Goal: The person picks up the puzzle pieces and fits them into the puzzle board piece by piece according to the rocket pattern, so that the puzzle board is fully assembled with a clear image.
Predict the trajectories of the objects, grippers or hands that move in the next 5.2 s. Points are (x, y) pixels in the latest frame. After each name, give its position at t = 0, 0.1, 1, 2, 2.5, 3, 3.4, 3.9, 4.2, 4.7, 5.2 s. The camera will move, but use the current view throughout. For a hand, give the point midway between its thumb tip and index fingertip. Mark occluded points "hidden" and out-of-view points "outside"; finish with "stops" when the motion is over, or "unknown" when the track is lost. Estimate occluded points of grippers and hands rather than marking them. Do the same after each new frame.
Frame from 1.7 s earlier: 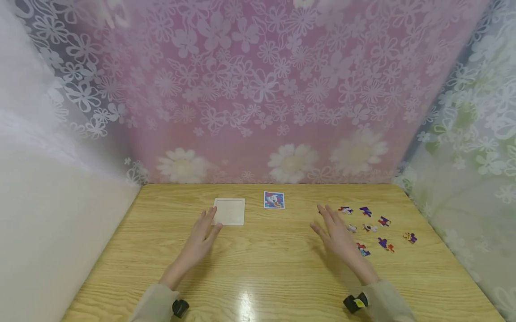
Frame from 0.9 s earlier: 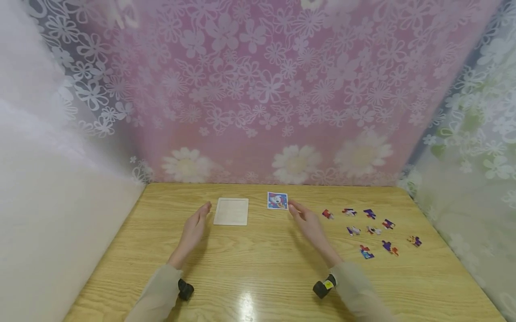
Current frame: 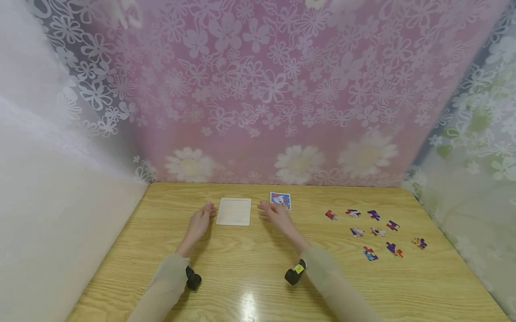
square wooden puzzle board: (234, 212) (234, 212) (235, 212) (241, 216) (243, 219) (247, 221) (250, 223) (254, 226) (256, 226) (260, 227) (264, 228)
left hand: (218, 202) (219, 203) (220, 203) (227, 208) (229, 211) (233, 213) (237, 215) (240, 217) (242, 218) (245, 219) (249, 218)
right hand: (266, 202) (265, 201) (261, 204) (269, 208) (272, 211) (276, 213) (279, 215) (283, 217) (285, 218) (290, 219) (294, 221)

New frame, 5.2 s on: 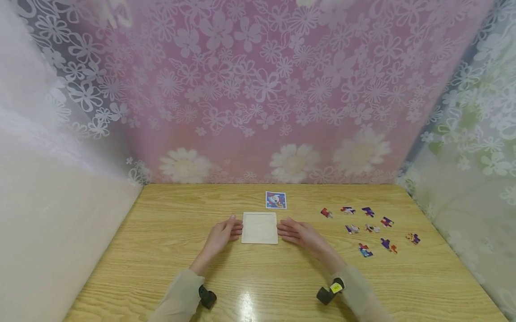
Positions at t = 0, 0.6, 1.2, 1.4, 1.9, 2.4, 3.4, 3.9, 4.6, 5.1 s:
square wooden puzzle board: (260, 228) (265, 229) (269, 231) (271, 232) (274, 234) (276, 237) stops
left hand: (244, 218) (247, 219) (252, 221) (254, 223) (256, 225) (257, 228) (258, 230) (257, 230) (264, 239) (265, 248)
right hand: (290, 220) (295, 221) (300, 224) (302, 225) (306, 227) (308, 229) (308, 231) (311, 231) (328, 210) (333, 198)

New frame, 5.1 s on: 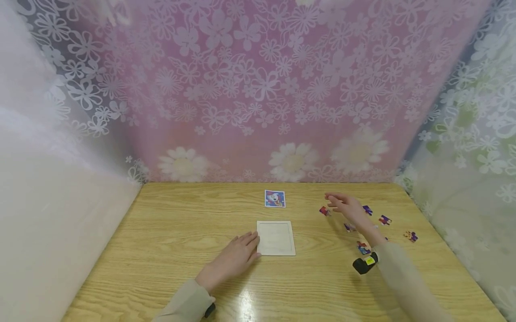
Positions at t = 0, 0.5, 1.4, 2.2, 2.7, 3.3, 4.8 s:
red corner puzzle piece: (324, 211) (324, 211) (325, 211) (329, 209) (321, 211) (305, 212) (270, 226)
right hand: (332, 195) (328, 202) (329, 210) (336, 205) (329, 206) (312, 207) (275, 226)

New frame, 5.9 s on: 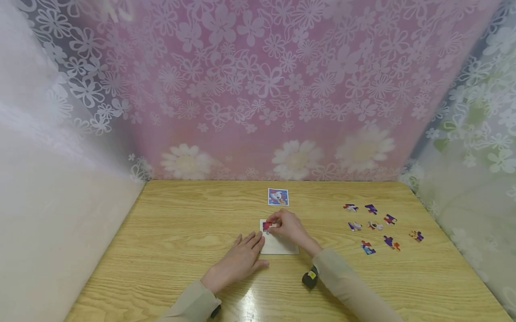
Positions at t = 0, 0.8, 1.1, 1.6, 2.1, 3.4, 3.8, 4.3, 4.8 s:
red, white and purple puzzle piece: (351, 207) (351, 207) (351, 207) (351, 207) hidden (351, 207) (352, 207) (351, 204) (343, 200)
right hand: (273, 226) (274, 219) (281, 216) (302, 207) (332, 195) (356, 205) (356, 206) (356, 201) (348, 197)

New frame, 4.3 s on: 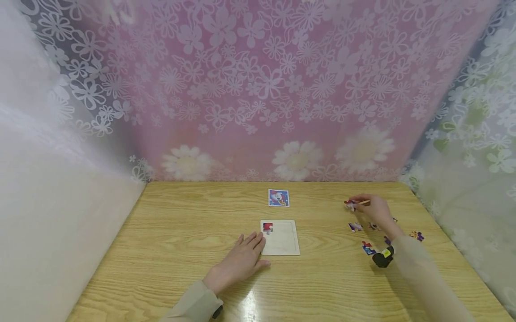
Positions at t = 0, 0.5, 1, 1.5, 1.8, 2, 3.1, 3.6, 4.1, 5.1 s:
red, white and purple puzzle piece: (352, 205) (343, 201) (327, 201) (313, 203) (301, 207) (296, 211) (277, 225) stops
right hand: (356, 201) (348, 197) (332, 197) (318, 200) (307, 203) (301, 208) (282, 223) (282, 224) (280, 225) (305, 209)

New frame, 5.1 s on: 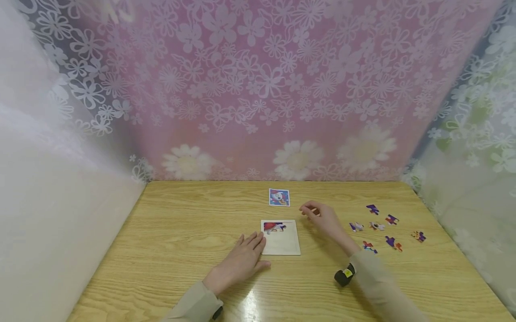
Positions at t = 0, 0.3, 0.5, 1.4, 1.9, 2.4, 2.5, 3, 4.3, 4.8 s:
dark purple corner puzzle piece: (373, 209) (373, 209) (373, 209) (373, 209) (374, 208) (374, 207) (375, 206) (373, 203) (338, 207) (326, 210)
right hand: (306, 208) (323, 203) (337, 199) (372, 198) (374, 207) (374, 206) (375, 204) (376, 200) (343, 203) (331, 207)

